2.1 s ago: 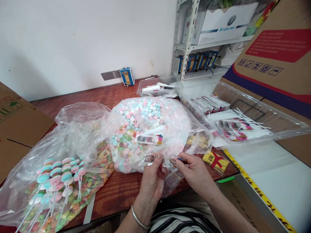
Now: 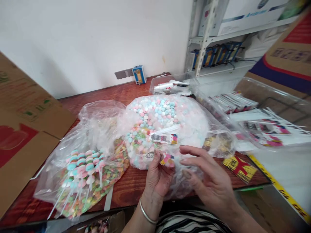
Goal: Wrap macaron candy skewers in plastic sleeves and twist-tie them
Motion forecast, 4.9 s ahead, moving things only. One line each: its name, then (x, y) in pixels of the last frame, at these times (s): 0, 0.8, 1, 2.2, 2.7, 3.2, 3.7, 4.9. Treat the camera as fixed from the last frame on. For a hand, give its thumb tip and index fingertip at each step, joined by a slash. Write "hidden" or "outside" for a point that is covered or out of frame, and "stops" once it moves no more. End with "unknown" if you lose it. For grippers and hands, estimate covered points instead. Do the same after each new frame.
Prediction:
clear printed plastic sleeve: (159, 157) outside outside (121, 163) (123, 166) (128, 163) (136, 161) (146, 150)
pastel macaron candy skewer: hidden hidden hidden (157, 168) (164, 171) (165, 171) (164, 169) (164, 166)
left hand: (160, 149)/(161, 152) outside outside (119, 155)/(120, 159) (127, 158)/(125, 160) (132, 156)/(128, 157) (141, 153)/(138, 155) (152, 144)/(154, 147)
right hand: (188, 169)/(182, 164) (78, 175)/(89, 177) (66, 175)/(78, 175) (187, 183)/(180, 181) (193, 187)/(189, 195) (196, 189)/(196, 197) (191, 187)/(193, 196) (183, 182)/(184, 196)

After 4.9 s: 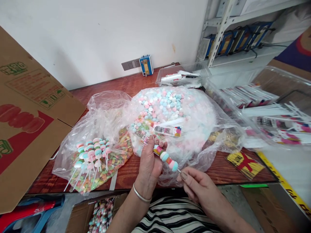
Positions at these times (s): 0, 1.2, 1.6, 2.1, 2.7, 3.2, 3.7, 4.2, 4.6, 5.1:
clear printed plastic sleeve: (147, 140) (154, 139) (155, 142) (156, 143) (154, 142) (155, 140) (159, 143) (160, 144) (156, 146) (162, 146)
pastel macaron candy skewer: (164, 157) (164, 148) (162, 149) (161, 149) (159, 149) (159, 146) (161, 146) (161, 145) (156, 146) (161, 145)
left hand: (153, 135)/(155, 138) (156, 135)/(162, 137) (157, 133)/(162, 134) (151, 131)/(156, 131) (157, 134)/(160, 135) (155, 132)/(155, 134) (157, 134)/(163, 140) (161, 133)/(164, 137) (155, 131)/(156, 132) (161, 134)/(164, 134)
right hand: (182, 172)/(181, 185) (182, 166)/(181, 176) (179, 167)/(179, 176) (179, 165)/(177, 169) (175, 162)/(174, 172) (175, 160)/(172, 168) (177, 165)/(175, 171) (174, 161)/(174, 170) (177, 166)/(175, 174) (177, 163)/(174, 168)

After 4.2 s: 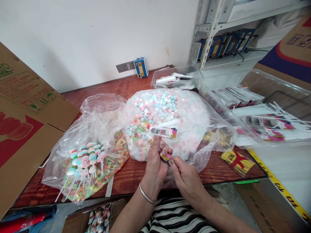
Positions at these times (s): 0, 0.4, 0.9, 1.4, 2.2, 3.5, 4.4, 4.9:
clear printed plastic sleeve: (156, 146) (152, 148) (158, 148) (161, 141) (159, 143) (201, 161) (202, 150) (195, 146)
pastel macaron candy skewer: (157, 148) (152, 149) (157, 148) (161, 141) (159, 143) (200, 165) (200, 152) (193, 147)
gold twist tie: hidden hidden hidden hidden hidden hidden (193, 161) (187, 156)
left hand: (156, 136)/(160, 139) (151, 134)/(152, 134) (157, 136)/(160, 136) (173, 149)/(179, 148) (173, 153)/(174, 150) (202, 179)/(202, 182) (193, 160)/(198, 165) (181, 156)/(183, 149)
right hand: (171, 162)/(171, 172) (173, 168)/(172, 175) (173, 164)/(171, 169) (176, 157)/(173, 162) (177, 162)/(171, 164) (212, 179)/(208, 180) (199, 163)/(197, 167) (192, 155)/(190, 161)

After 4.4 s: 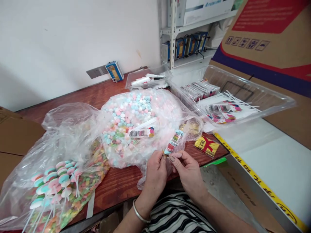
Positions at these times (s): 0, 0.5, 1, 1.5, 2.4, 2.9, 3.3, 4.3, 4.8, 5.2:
clear printed plastic sleeve: (174, 143) (168, 140) (160, 134) (162, 136) (162, 136) (159, 161) (155, 193) hidden hidden hidden
pastel macaron candy skewer: (173, 145) (166, 142) (160, 137) (161, 138) (161, 138) (159, 161) (155, 191) hidden hidden hidden
gold twist tie: (168, 155) (163, 151) (158, 148) (157, 150) (157, 150) (165, 144) hidden hidden hidden hidden
left hand: (168, 154)/(172, 157) (157, 153)/(159, 146) (158, 148)/(158, 150) (154, 153)/(158, 148) (157, 155)/(159, 146) (140, 154)/(142, 147) (116, 168)/(162, 166) (76, 229)/(74, 206) (108, 206)/(113, 197) (152, 178)/(156, 165)
right hand: (171, 156)/(172, 159) (166, 150)/(166, 156) (161, 148)/(163, 150) (161, 150)/(162, 156) (157, 150)/(159, 154) (167, 147)/(168, 149) (161, 162)/(164, 168) (98, 190)/(97, 193) (149, 130)/(150, 129) (149, 125)/(147, 122)

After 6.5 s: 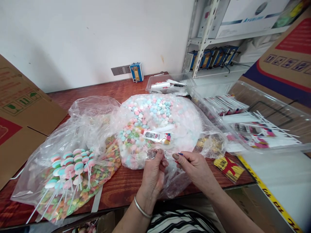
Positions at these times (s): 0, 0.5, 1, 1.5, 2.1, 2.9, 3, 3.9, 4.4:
clear printed plastic sleeve: (165, 155) (159, 153) (159, 155) (158, 157) (156, 157) (147, 164) (146, 164) (148, 161) (149, 160)
left hand: (162, 149)/(158, 151) (152, 148)/(152, 153) (157, 150)/(155, 149) (161, 152)/(159, 152) (153, 150)/(158, 154) (143, 158)/(146, 162) (141, 158)/(146, 161) (149, 156)/(150, 157) (152, 157)/(150, 159)
right hand: (174, 154)/(179, 168) (183, 154)/(175, 156) (173, 160)/(166, 159) (171, 157)/(164, 157) (162, 170)/(163, 158) (156, 176)/(153, 166) (156, 177)/(153, 166) (154, 172)/(154, 167) (165, 158)/(167, 170)

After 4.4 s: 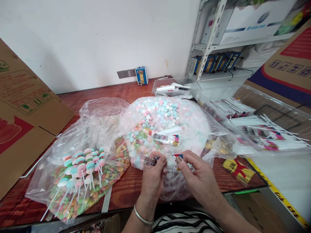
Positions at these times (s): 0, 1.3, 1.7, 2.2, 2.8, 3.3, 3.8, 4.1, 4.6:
clear printed plastic sleeve: (162, 160) outside (55, 222) (119, 167) (143, 161) (149, 164) (150, 159) (151, 156) (155, 157)
pastel macaron candy skewer: hidden hidden (81, 161) (156, 167) (178, 168) (179, 171) (174, 172) (173, 171) (172, 168)
left hand: (166, 156)/(163, 159) outside (39, 216)/(45, 220) (115, 160)/(118, 169) (143, 154)/(137, 159) (153, 156)/(147, 162) (157, 152)/(154, 149) (158, 148)/(157, 142) (165, 149)/(161, 147)
right hand: (179, 158)/(181, 170) (80, 178)/(87, 181) (94, 163)/(96, 170) (183, 178)/(181, 174) (210, 186)/(204, 180) (209, 185)/(207, 187) (199, 182)/(194, 190) (196, 185)/(195, 200) (194, 188)/(191, 192)

